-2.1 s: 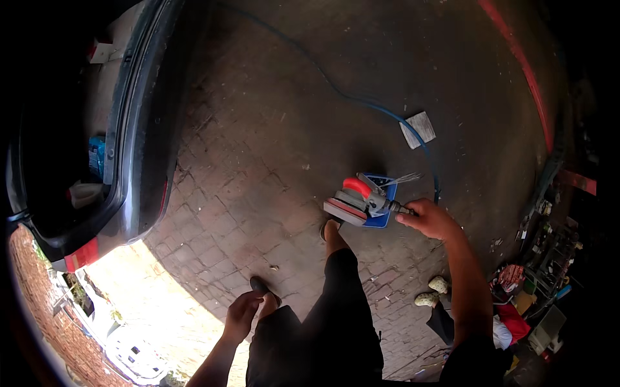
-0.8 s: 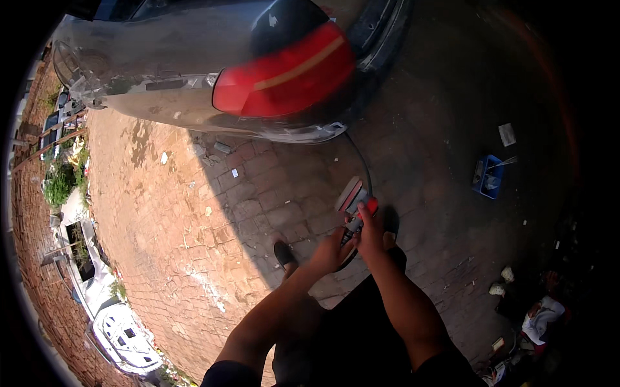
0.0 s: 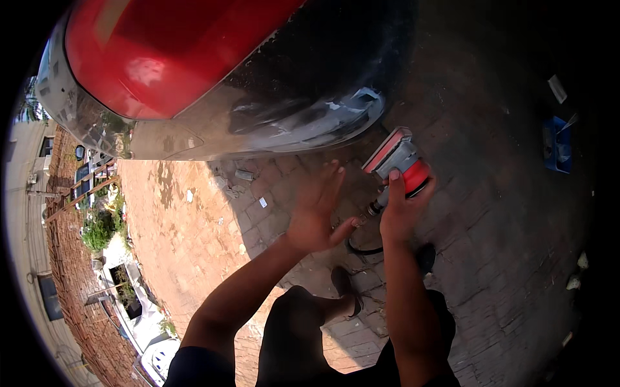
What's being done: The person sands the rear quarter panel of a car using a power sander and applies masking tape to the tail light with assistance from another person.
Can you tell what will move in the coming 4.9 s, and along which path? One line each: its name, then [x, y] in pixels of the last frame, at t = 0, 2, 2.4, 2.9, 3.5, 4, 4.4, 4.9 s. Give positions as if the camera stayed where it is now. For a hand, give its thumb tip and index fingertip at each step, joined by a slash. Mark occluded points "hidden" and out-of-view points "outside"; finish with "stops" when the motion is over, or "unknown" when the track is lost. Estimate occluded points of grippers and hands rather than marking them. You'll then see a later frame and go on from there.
red and grey pneumatic sander: [399, 164] [399, 100] [405, 97] [394, 119] [427, 156] [404, 147] [413, 150] [387, 142]
blue air hose: [362, 252] [382, 213] [389, 214] [381, 228] [406, 234] [387, 224] [396, 228] [386, 232]
right hand: [391, 171]/[411, 163] [391, 112]/[422, 94] [404, 101]/[434, 87] [393, 124]/[428, 101] [427, 166]/[445, 148] [403, 164]/[424, 137] [412, 168]/[432, 144] [382, 163]/[411, 133]

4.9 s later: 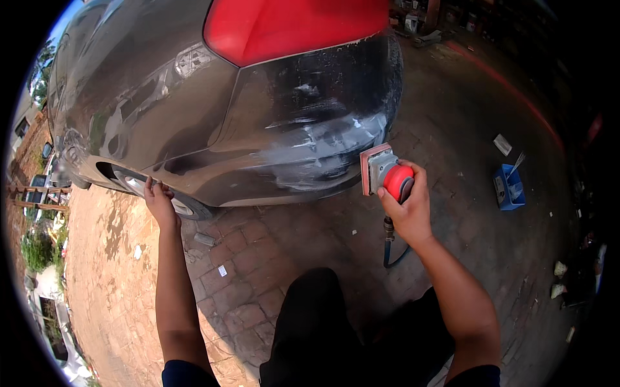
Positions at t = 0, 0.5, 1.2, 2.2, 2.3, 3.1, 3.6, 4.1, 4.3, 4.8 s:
red and grey pneumatic sander: [386, 172] [371, 157] [315, 168] [333, 160] [309, 167] [329, 174] [351, 168] [283, 178] [325, 168] [372, 156]
blue air hose: [388, 261] [381, 234] hidden [346, 239] [347, 240] [353, 245] [364, 221] [371, 197] [354, 241] hidden
left hand: [158, 181]/[153, 174] [375, 225]/[365, 192] [313, 206]/[330, 206] [331, 197]/[348, 209] [305, 201]/[330, 213] [335, 212]/[351, 215] [364, 203]/[358, 196] [293, 208]/[308, 204] [329, 205]/[342, 201] [386, 188]/[377, 189]
right hand: [382, 191]/[405, 164] [365, 175]/[390, 146] [317, 198]/[329, 164] [339, 181]/[350, 154] [311, 191]/[322, 160] [334, 197]/[342, 168] [358, 193]/[366, 163] [284, 205]/[288, 174] [327, 194]/[337, 162] [392, 169]/[393, 144]

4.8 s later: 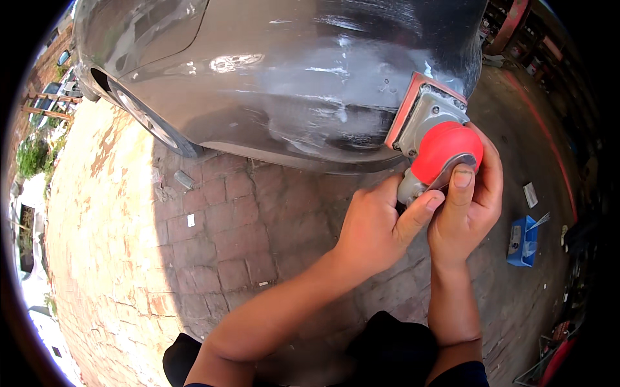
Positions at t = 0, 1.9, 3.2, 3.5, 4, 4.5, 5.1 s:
red and grey pneumatic sander: [434, 134] [364, 165] [348, 150] [339, 159] [335, 179] [295, 158] [302, 167]
blue air hose: hidden [347, 267] [329, 260] [329, 265] [353, 262] [383, 200] [371, 220]
left hand: [438, 193]/[416, 188] [362, 215]/[371, 203] [343, 208]/[357, 193] [328, 212]/[351, 199] [337, 219]/[378, 214] [321, 205]/[368, 192] [290, 205]/[343, 176]
right hand: [467, 165]/[470, 129] [360, 202]/[382, 161] [337, 194]/[363, 147] [327, 201]/[346, 160] [324, 212]/[330, 181] [295, 204]/[285, 172] [297, 203]/[298, 172]

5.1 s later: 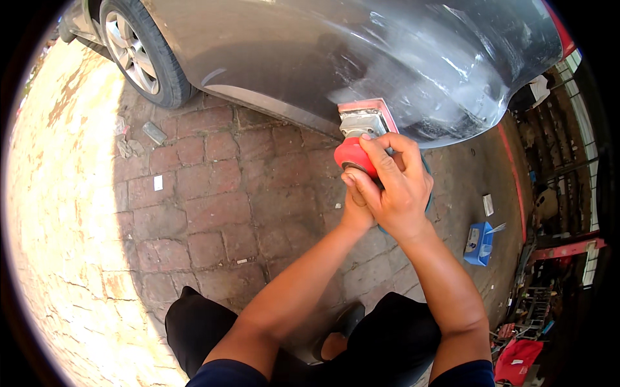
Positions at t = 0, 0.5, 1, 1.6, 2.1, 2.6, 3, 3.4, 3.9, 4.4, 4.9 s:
red and grey pneumatic sander: [360, 135] [405, 110] [322, 77] [361, 53] [417, 91] [396, 86] [370, 65] [410, 129] [337, 98] [347, 102] [393, 114]
blue air hose: [429, 201] [371, 237] [342, 239] [354, 241] [358, 236] [376, 233] [367, 248] [373, 242] [350, 251] [358, 242] [369, 239]
left hand: [345, 175]/[384, 154] [388, 154]/[385, 152] [285, 122]/[329, 132] [344, 83]/[347, 109] [410, 120]/[382, 135] [384, 126]/[373, 136] [337, 102]/[358, 122] [405, 167]/[385, 157] [302, 124]/[354, 117] [312, 137]/[356, 123] [366, 146]/[390, 153]
right hand: [350, 173]/[367, 140] [395, 150]/[428, 115] [313, 119]/[338, 82] [358, 93]/[390, 60] [417, 126]/[447, 100] [395, 130]/[423, 99] [360, 108]/[391, 74] [404, 166]/[432, 140] [329, 138]/[347, 106] [342, 141]/[360, 108] [382, 161]/[407, 146]

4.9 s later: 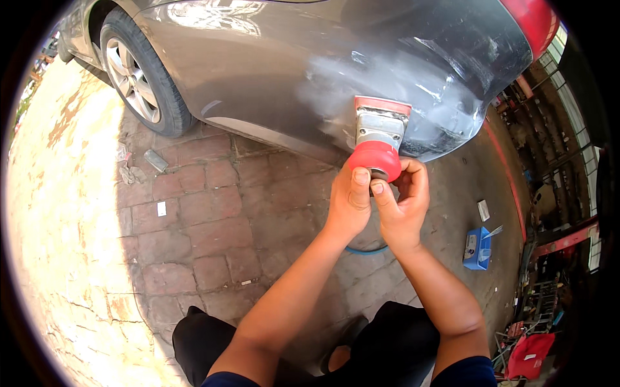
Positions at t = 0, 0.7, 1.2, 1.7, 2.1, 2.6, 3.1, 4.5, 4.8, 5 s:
red and grey pneumatic sander: [379, 138] [341, 175] [363, 169] [361, 161] [384, 150] [368, 166] [424, 157] [396, 177] [437, 158] [426, 169]
blue air hose: [364, 252] [433, 209] [442, 203] [442, 197] [420, 236] [442, 188] [431, 231] [458, 182] [446, 216] [440, 222]
left hand: [356, 170]/[378, 173] [313, 195]/[348, 179] [324, 187]/[357, 176] [354, 182]/[360, 181] [384, 171]/[380, 189] [358, 185]/[368, 197] [425, 186]/[417, 185] [394, 203]/[396, 214] [447, 192]/[431, 195] [433, 202]/[419, 202]
right hand: [371, 182]/[393, 166] [341, 204]/[369, 201] [355, 203]/[385, 190] [357, 195]/[379, 184] [380, 188]/[395, 178] [367, 200]/[385, 185] [419, 196]/[426, 183] [394, 212]/[409, 191] [434, 198]/[441, 180] [424, 208]/[432, 188]

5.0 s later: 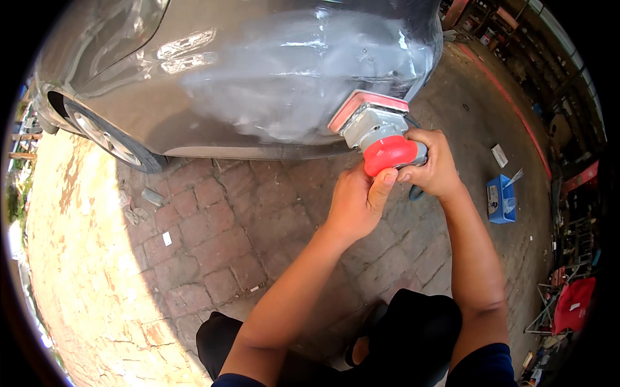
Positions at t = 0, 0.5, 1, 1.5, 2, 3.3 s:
red and grey pneumatic sander: [379, 133] [365, 150] [374, 133] [372, 138] [384, 126] [367, 142]
blue air hose: [416, 192] [435, 121] [428, 108] [455, 120] [462, 121] [466, 127]
left hand: [392, 172]/[387, 172] [373, 180]/[374, 178] [385, 170]/[383, 169] [386, 168]/[375, 185] [401, 158]/[390, 180] [383, 177]/[367, 185]
right hand: [386, 181]/[400, 151] [378, 188]/[394, 158] [391, 182]/[404, 149] [390, 180]/[403, 148] [406, 171]/[413, 137] [387, 182]/[393, 152]

